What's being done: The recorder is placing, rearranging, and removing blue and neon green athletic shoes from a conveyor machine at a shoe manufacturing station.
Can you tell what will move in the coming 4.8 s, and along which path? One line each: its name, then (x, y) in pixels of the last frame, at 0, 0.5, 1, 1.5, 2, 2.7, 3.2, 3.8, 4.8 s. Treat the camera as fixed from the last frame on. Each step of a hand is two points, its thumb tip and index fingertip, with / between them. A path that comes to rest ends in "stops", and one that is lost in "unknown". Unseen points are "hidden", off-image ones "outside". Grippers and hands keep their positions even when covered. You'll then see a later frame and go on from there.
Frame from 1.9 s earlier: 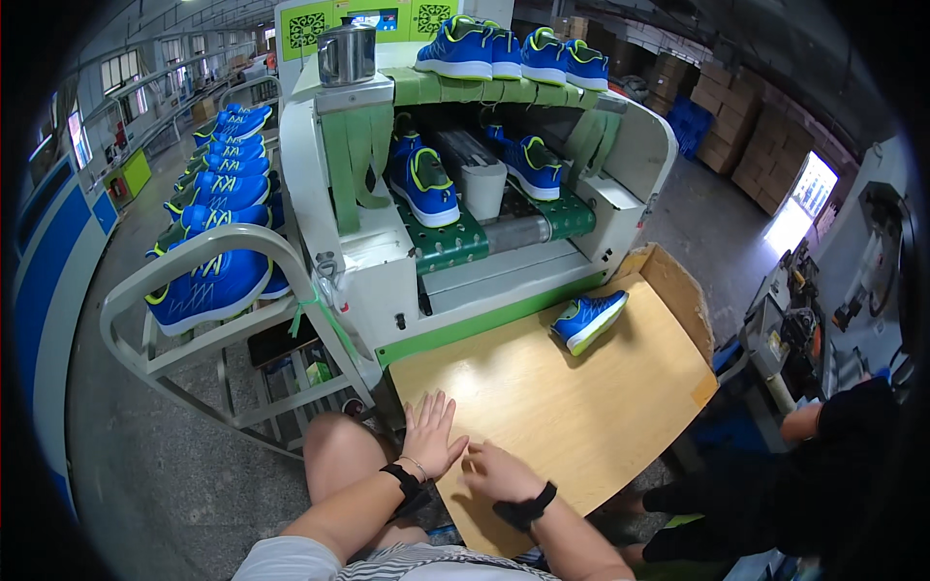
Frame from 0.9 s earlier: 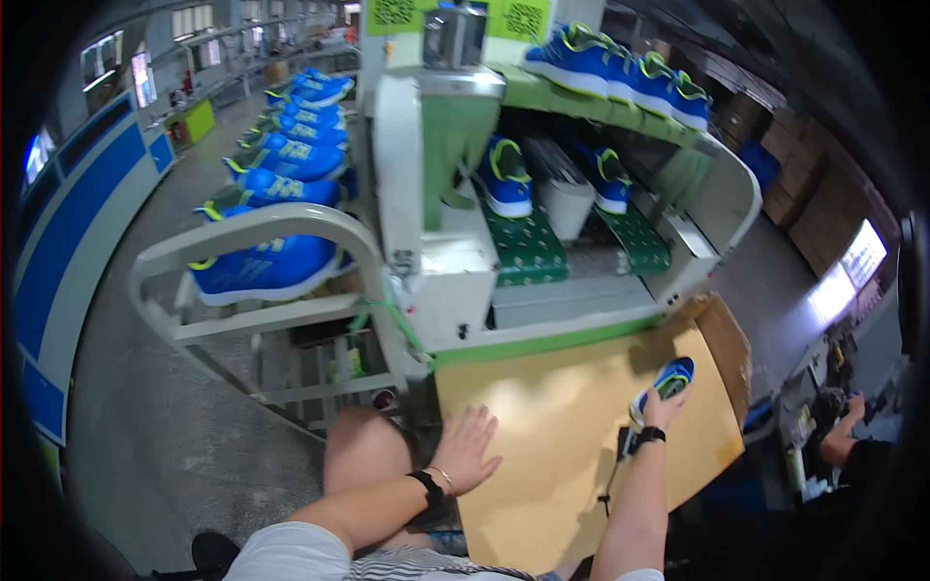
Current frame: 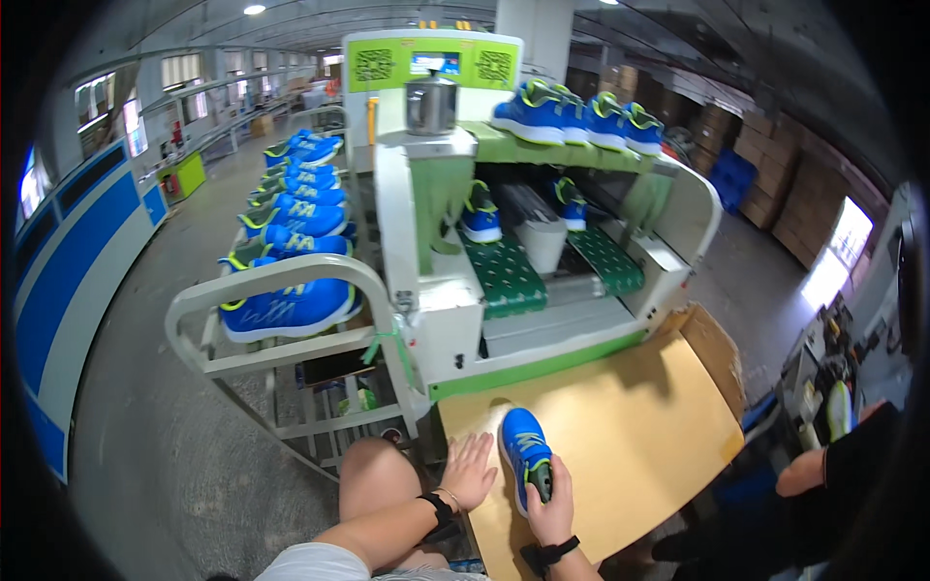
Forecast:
blue and neon green athletic shoe: (526, 453) (533, 451) (530, 455) (645, 472) (652, 459) (605, 235) (594, 218) stops
blue and neon green athletic shoe: hidden (630, 369) (630, 369) (587, 392) (615, 421) (519, 236) (515, 218) stops
blue and neon green athletic shoe: hidden hidden hidden hidden hidden hidden (779, 499) (779, 499) (656, 426)
right hand: (532, 488)/(555, 457) (530, 487)/(554, 457) (537, 489)/(561, 463) (617, 511)/(659, 492) (621, 490)/(660, 484) (591, 300)/(607, 271) (485, 526)/(496, 495) (487, 526)/(497, 497) (642, 440)/(676, 433)

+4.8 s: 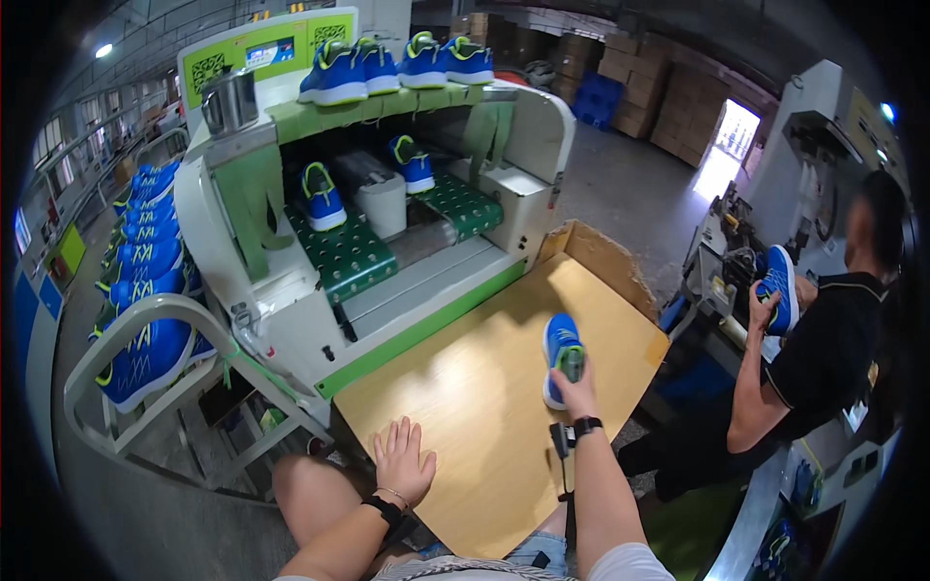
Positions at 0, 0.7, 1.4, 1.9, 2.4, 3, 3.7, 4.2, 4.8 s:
blue and neon green athletic shoe: (562, 356) (471, 441) (465, 438) (454, 438) (454, 441) (454, 441) (454, 441) (449, 438) (451, 182)
blue and neon green athletic shoe: (777, 289) (777, 289) (777, 289) (777, 289) (777, 289) (559, 292) (520, 413) (348, 238) (329, 207)
left hand: (432, 456)/(414, 427) (406, 449)/(397, 419) (408, 449)/(398, 419) (419, 453)/(408, 422) (421, 454)/(409, 424) (422, 457)/(411, 427) (541, 447)/(514, 402) (388, 243)/(329, 211) (427, 423)/(404, 392)
right hand: (554, 372)/(590, 355) (454, 469)/(470, 426) (455, 470)/(472, 427) (462, 475)/(480, 435) (476, 358)/(477, 340) (543, 328)/(572, 303) (553, 487)/(560, 467) (468, 467)/(487, 431) (469, 210)/(492, 178)

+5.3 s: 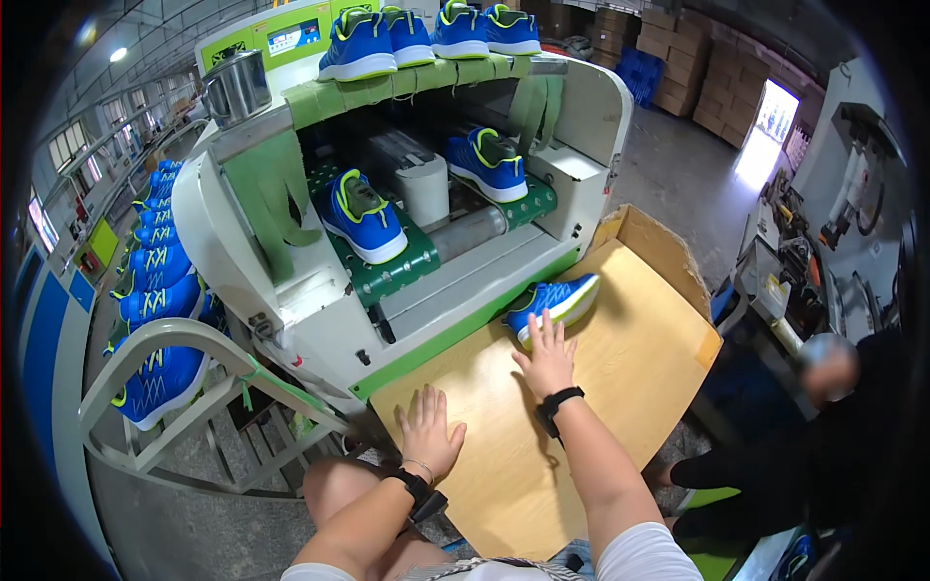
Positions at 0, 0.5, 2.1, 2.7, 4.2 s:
blue and neon green athletic shoe: (552, 306) (587, 343) (461, 436) (462, 437) (454, 426)
blue and neon green athletic shoe: hidden (855, 264) (855, 264) (855, 264) (525, 436)
right hand: (513, 354)/(535, 315) (572, 343)/(622, 335) (474, 464)/(484, 422) (476, 466)/(488, 425) (538, 457)/(567, 420)

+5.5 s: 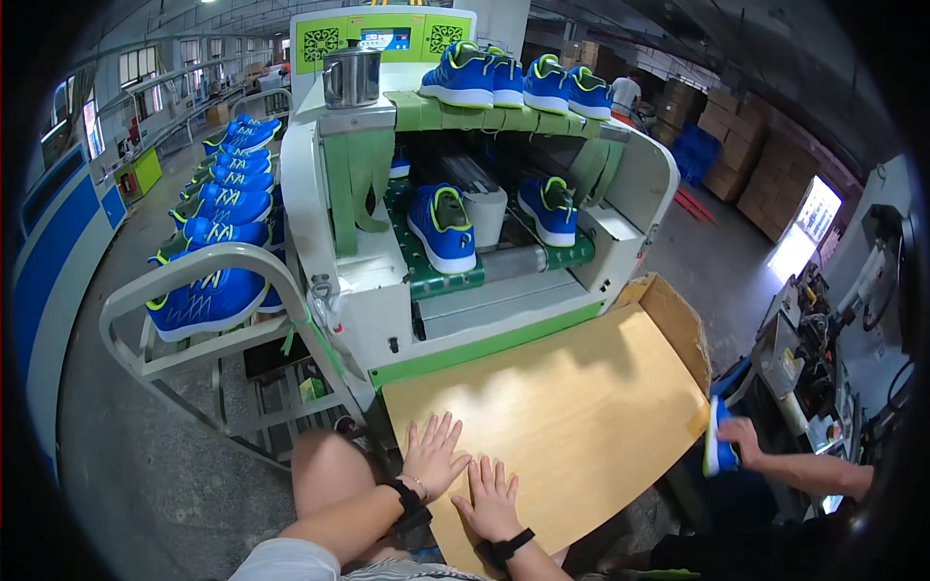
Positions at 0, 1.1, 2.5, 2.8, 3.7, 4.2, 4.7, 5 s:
blue and neon green athletic shoe: (719, 436) (591, 374) (514, 433) (512, 431) (505, 451) (505, 451) (471, 479) (466, 482)
blue and neon green athletic shoe: hidden (835, 385) (835, 385) (835, 385) (552, 330) (547, 417) (516, 452) (514, 461)
left hand: (468, 458)/(456, 423) (466, 461)/(455, 426) (460, 457)/(448, 418) (463, 459)/(451, 420) (469, 470)/(462, 430) (529, 443)/(518, 408) (504, 484)/(499, 478) (491, 485)/(485, 479)
right hand: (452, 499)/(473, 462) (546, 392)/(599, 381) (506, 464)/(538, 433) (505, 466)/(537, 433) (546, 367)/(574, 328) (544, 452)/(577, 418) (513, 493)/(548, 461) (515, 500)/(548, 466)

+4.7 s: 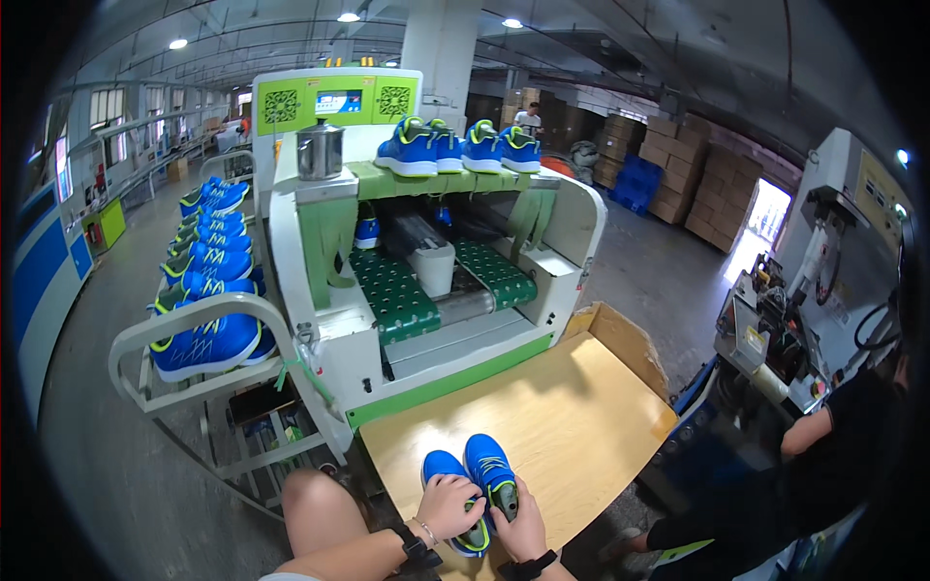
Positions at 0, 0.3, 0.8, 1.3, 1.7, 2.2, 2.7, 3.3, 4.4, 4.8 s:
blue and neon green athletic shoe: (493, 476) (494, 484) (487, 483) (491, 484) (490, 480) (483, 482) (509, 479) (481, 244) (474, 239) (474, 239)
blue and neon green athletic shoe: hidden hidden hidden (668, 424) (668, 424) (447, 418) (476, 408) (391, 258) (392, 249) (392, 249)
left hand: (484, 501)/(479, 497) (472, 503)/(466, 499) (493, 493)/(487, 471) (495, 502)/(491, 476) (496, 501)/(493, 475) (410, 411)/(392, 414) (473, 405)/(475, 401) (421, 283)/(377, 260) (477, 493)/(474, 476) (475, 497)/(473, 482)
right hand: (495, 509)/(521, 476) (497, 515)/(523, 481) (486, 521)/(510, 490) (487, 521)/(511, 492) (491, 523)/(512, 494) (490, 525)/(512, 493) (533, 505)/(547, 486) (498, 277)/(513, 240) (477, 542)/(487, 505) (522, 459)/(544, 431)

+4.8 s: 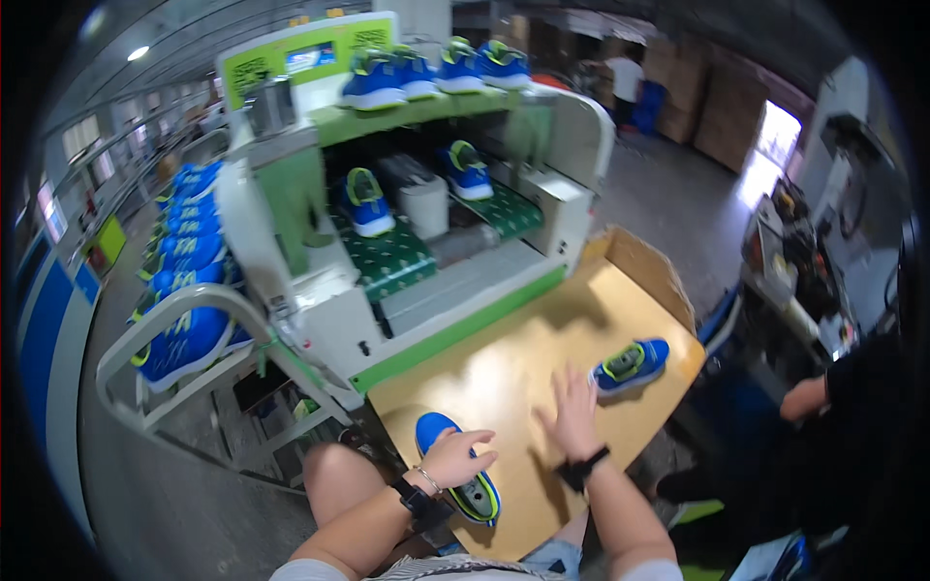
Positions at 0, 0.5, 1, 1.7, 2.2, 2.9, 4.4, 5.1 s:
blue and neon green athletic shoe: (629, 366) (554, 394) (494, 443) (498, 451) (497, 448) (496, 443) (503, 454) (518, 432)
blue and neon green athletic shoe: hidden hidden hidden hidden (781, 426) (781, 426) (612, 412) (512, 265)
left hand: (494, 456)/(491, 438) (486, 433)/(484, 420) (504, 452)/(502, 421) (507, 461)/(506, 428) (507, 460)/(506, 429) (509, 460)/(506, 427) (552, 425)/(538, 398) (495, 270)/(481, 253)
right hand: (542, 408)/(564, 376) (571, 415)/(580, 370) (499, 467)/(514, 426) (499, 463)/(515, 427) (499, 463)/(515, 428) (501, 463)/(517, 429) (634, 431)/(637, 404) (549, 448)/(557, 428)

